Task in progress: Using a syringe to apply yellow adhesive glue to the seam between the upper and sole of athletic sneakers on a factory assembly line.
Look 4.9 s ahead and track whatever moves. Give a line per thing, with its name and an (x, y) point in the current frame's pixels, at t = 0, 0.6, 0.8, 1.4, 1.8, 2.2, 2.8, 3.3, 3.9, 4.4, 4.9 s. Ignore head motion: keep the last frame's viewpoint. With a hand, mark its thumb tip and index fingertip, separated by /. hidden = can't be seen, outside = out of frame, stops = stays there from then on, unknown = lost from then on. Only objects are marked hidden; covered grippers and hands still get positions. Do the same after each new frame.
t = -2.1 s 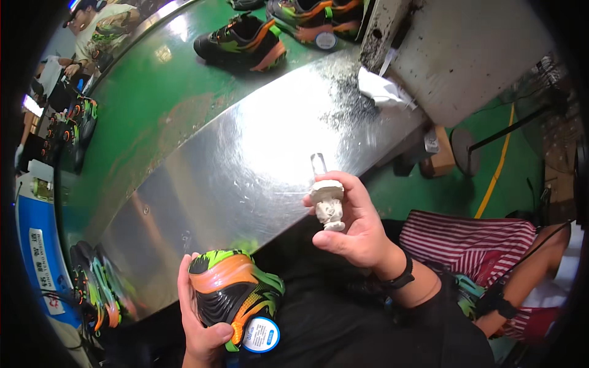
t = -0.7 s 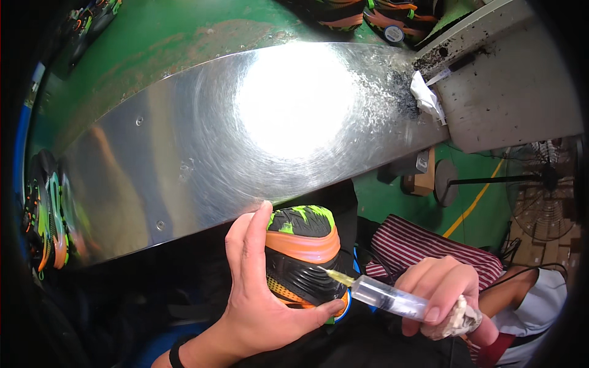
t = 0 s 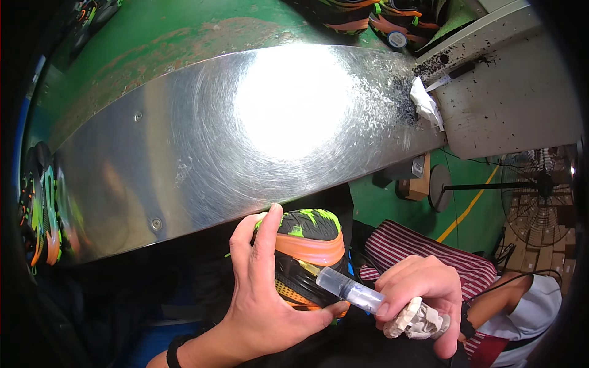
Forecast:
clear glue syringe with wrapped plunger: (368, 300) (363, 313) (365, 312) (377, 309) (382, 295) (384, 289) (378, 268) (366, 258) (358, 255) (356, 256) (383, 232)
black, green and orange sneaker: (306, 260) (306, 259) (307, 259) (301, 257) (292, 256) (287, 257) (283, 259) (270, 259) (260, 259) (253, 260) (219, 254)
left hand: (334, 306)/(276, 209) (330, 303)/(277, 208) (329, 305)/(279, 208) (324, 302)/(274, 208) (316, 307)/(264, 211) (310, 309)/(254, 210) (309, 315)/(241, 201) (297, 318)/(220, 197) (286, 316)/(206, 193) (276, 316)/(197, 191) (182, 301)/(165, 181)
right hand: (451, 362)/(379, 310) outside/(372, 335) outside/(377, 334) outside/(389, 324) (463, 337)/(396, 307) (465, 316)/(394, 294) (453, 263)/(383, 261) (432, 248)/(370, 248) (413, 246)/(356, 247) (407, 247)/(352, 248) (445, 259)/(396, 235)

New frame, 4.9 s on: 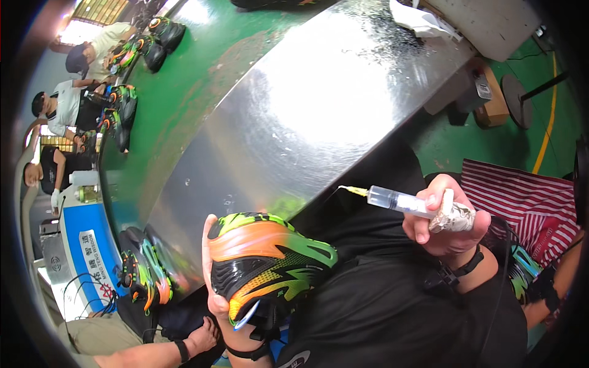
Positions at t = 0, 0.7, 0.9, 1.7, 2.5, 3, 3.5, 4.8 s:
clear glue syringe with wrapped plunger: (411, 205) (385, 212) (382, 212) (364, 192) (347, 299) (287, 310) (276, 304) (332, 166)
black, green and orange sneaker: (262, 262) (233, 280) (233, 275) (272, 272) (299, 267) (285, 260) (265, 264) (206, 222)
left hand: (223, 299)/(216, 221) (208, 313)/(203, 249) (209, 309)/(205, 252) (191, 293)/(206, 276) (202, 311)/(207, 305) (222, 268)/(228, 251) (217, 256)/(232, 230) (187, 273)/(162, 253)
right hand: (504, 220)/(429, 204) (470, 247)/(406, 210) (462, 252)/(401, 213) (389, 262)/(372, 190) (463, 357)/(363, 325) outside/(302, 337) outside/(290, 325) (344, 216)/(336, 176)

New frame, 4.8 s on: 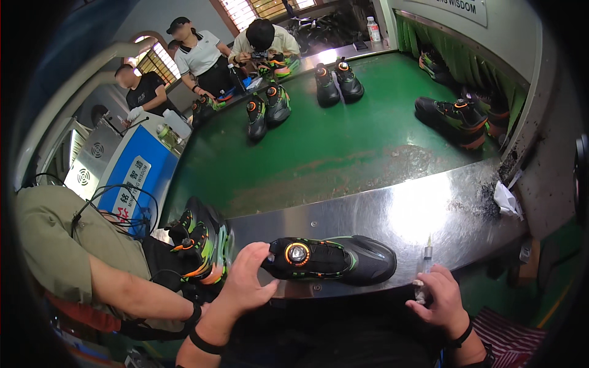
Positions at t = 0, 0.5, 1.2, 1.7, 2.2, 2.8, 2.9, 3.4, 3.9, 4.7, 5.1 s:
clear glue syringe with wrapped plunger: (425, 269) (447, 263) (455, 257) (465, 259) (441, 259) (422, 260) (427, 249) (427, 227) (401, 253) stops
black, green and orange sneaker: (329, 259) (347, 254) (425, 128) (437, 126) stops
black, green and orange sneaker: (202, 245) (202, 245) (202, 245) (202, 245) (202, 245) (202, 245) (202, 245) (202, 245) (205, 244) (288, 252) (291, 259)
left hand: (276, 281)/(272, 256) (291, 293)/(295, 286) (427, 138)/(430, 124) (424, 289)/(433, 275) (376, 254)/(382, 260) (325, 302)/(324, 297) (311, 315)/(312, 301) (226, 298)/(217, 284) (205, 282)/(200, 263) (322, 296)/(321, 273) (189, 253)/(179, 235)
right hand: (413, 300)/(426, 275) (428, 292)/(445, 267) (429, 296)/(450, 267) (493, 288)/(469, 252) (457, 275)/(433, 245) (407, 277)/(417, 250) (415, 276)/(426, 245) (418, 249)/(425, 223) (395, 278)/(397, 253) stops

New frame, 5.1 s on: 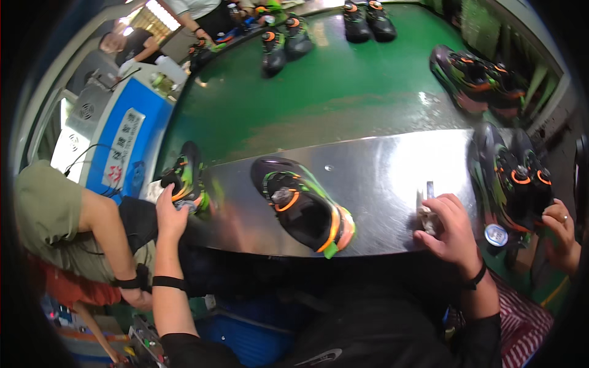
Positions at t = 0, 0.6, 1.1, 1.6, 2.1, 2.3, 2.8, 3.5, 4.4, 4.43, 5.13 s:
clear glue syringe with wrapped plunger: (430, 207) (432, 208) (445, 214) (447, 213) (445, 219) (443, 217) (428, 231) (439, 222) (426, 207) (424, 205) (416, 236)
black, green and orange sneaker: (302, 204) (302, 204) (325, 208) (336, 231) (344, 231) (339, 237) (364, 255) (385, 270) hidden hidden (376, 273)
black, green and orange sneaker: (186, 178) (269, 216) stops
left hand: (183, 206)/(171, 186) (237, 250)/(223, 218) (322, 236)/(351, 201) (339, 261)/(345, 235) (346, 254)/(369, 197) (411, 310)/(395, 206) (433, 267)/(419, 204) (399, 305)/(368, 221) (413, 265)/(391, 206) (414, 265)/(393, 206) (381, 304)/(377, 225)
right hand: (420, 233)/(428, 203) (419, 235)/(430, 203) (429, 250)/(443, 218) (432, 246)/(445, 214) (428, 248)/(444, 212) (426, 254)/(439, 218) (408, 259)/(420, 230) (419, 286)/(436, 207) (385, 269)/(407, 189) (379, 267)/(406, 192) (383, 304)/(417, 221)

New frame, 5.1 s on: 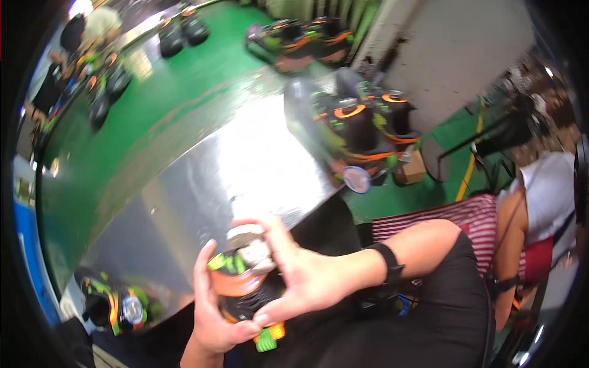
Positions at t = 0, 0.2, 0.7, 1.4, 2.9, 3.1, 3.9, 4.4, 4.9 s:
clear glue syringe with wrapped plunger: (245, 235) (252, 219) (253, 212) (338, 248) (350, 256) (325, 281) (312, 294) (319, 299) (325, 298)
black, green and orange sneaker: (245, 290) (251, 288) (238, 281) (232, 281) (246, 266) (267, 271) (273, 275) (271, 277) (257, 283)
left hand: (259, 324)/(211, 243) (271, 322)/(216, 240) (259, 313)/(208, 243) (240, 315)/(198, 246) (280, 297)/(217, 237) (307, 299)/(235, 242) (310, 304)/(245, 245) (307, 310)/(243, 249) (283, 322)/(230, 247)
right hand: (264, 321)/(238, 217) (271, 317)/(244, 215) (270, 311)/(253, 197) outside/(325, 256) (462, 262)/(371, 258) (459, 275)/(342, 292) (409, 332)/(320, 302) (401, 342)/(327, 309) (418, 334)/(344, 313)

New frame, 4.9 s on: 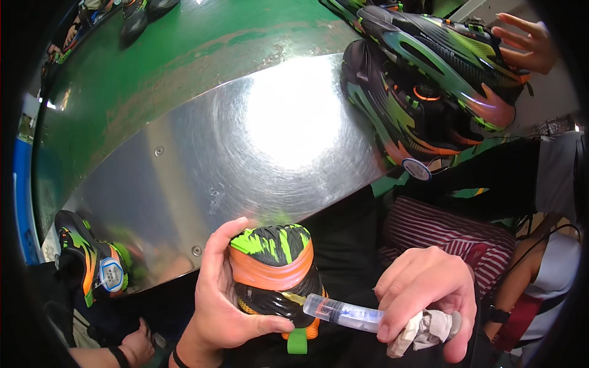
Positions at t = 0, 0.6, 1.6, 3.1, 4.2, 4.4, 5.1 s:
clear glue syringe with wrapped plunger: (366, 319) (375, 294) (373, 261) (402, 219) (383, 217) (358, 206) (329, 179)
black, green and orange sneaker: (274, 278) (253, 286) (236, 290) (274, 281) (145, 131) stops
black, green and orange sneaker: (88, 259) (88, 259) (88, 259) (88, 259) (88, 259) (88, 259) (75, 274)
left hand: (300, 333)/(246, 220) (279, 344)/(226, 220) (278, 342)/(207, 219) (296, 326)/(239, 261) (118, 137)/(146, 99) (48, 215)/(34, 167) (76, 297)/(61, 285)
right hand: outside/(388, 343) (477, 304)/(393, 294) (454, 245)/(359, 254) (461, 238)/(413, 216) (428, 249)/(381, 214) (371, 264)/(357, 209) (328, 224)/(327, 178)

